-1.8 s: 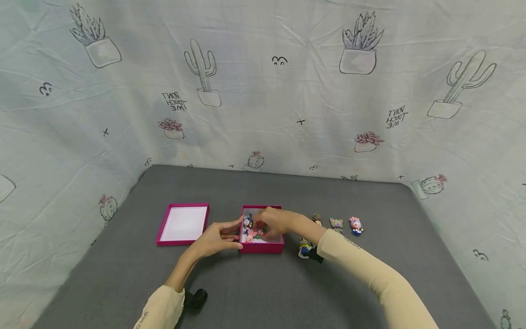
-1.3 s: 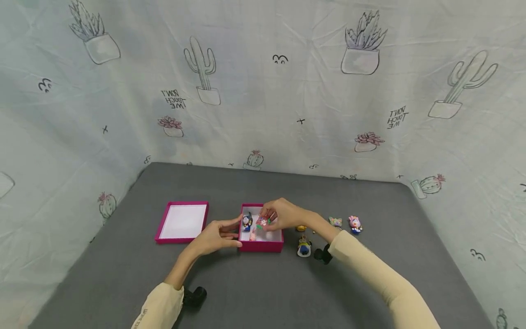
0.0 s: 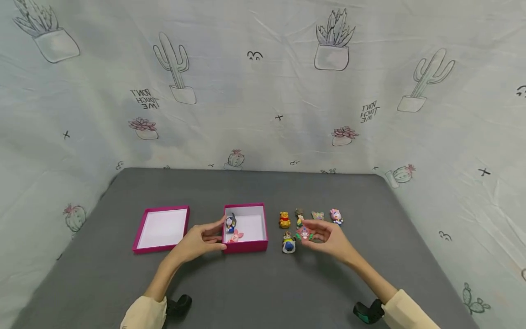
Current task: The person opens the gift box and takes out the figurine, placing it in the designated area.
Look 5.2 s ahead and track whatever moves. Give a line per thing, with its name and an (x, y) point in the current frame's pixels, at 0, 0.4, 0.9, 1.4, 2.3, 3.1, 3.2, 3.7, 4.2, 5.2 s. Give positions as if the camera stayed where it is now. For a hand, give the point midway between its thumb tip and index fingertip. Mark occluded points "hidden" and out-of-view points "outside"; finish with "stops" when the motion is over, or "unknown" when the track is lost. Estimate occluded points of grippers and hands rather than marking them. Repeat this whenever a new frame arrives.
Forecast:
pink and green figurine: (304, 235) (314, 243) (310, 242) (306, 241) stops
pink rabbit figurine in red: (235, 236) (235, 236) (235, 236) (235, 236) (235, 236) (235, 236) (234, 233) (242, 236) (239, 230) (244, 224)
right hand: (302, 235) (312, 244) (308, 244) (302, 243) (287, 221) (238, 237) (232, 239) (237, 226) stops

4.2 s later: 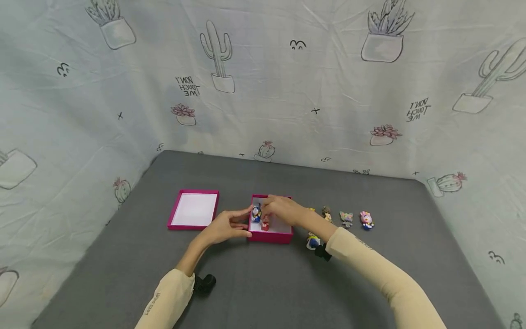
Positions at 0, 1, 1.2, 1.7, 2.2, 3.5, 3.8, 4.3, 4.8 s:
pink rabbit figurine in red: (265, 223) (271, 217) (275, 212) (285, 217) (314, 219) (358, 239) stops
right hand: (262, 219) (265, 219) (269, 215) (280, 218) (310, 223) (353, 242) stops

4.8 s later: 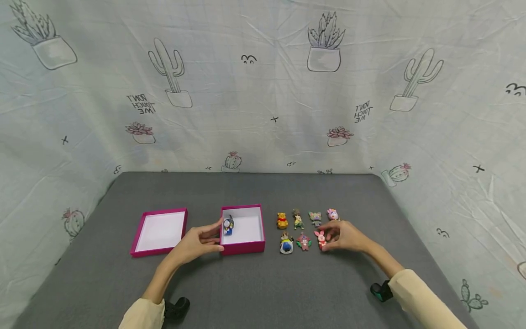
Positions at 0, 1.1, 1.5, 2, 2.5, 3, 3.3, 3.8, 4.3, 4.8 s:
blue and gray figurine with white face: (228, 225) (228, 225) (228, 225) (228, 228) (227, 236) (229, 238) (229, 239) (234, 238) (237, 224) (238, 224)
right hand: (318, 241) (264, 211) (235, 216) (225, 228) (223, 235) (233, 228) (230, 234) (222, 237) (234, 229) (235, 224)

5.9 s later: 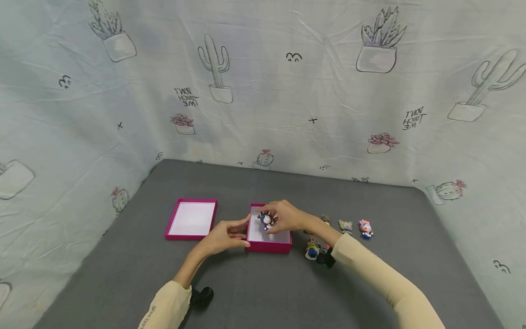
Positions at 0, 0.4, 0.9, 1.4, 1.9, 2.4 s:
blue and gray figurine with white face: (266, 220) (276, 218) (314, 223) (346, 235) (371, 245) (377, 253)
right hand: (258, 225) (269, 222) (307, 225) (338, 236) (365, 247) (372, 255)

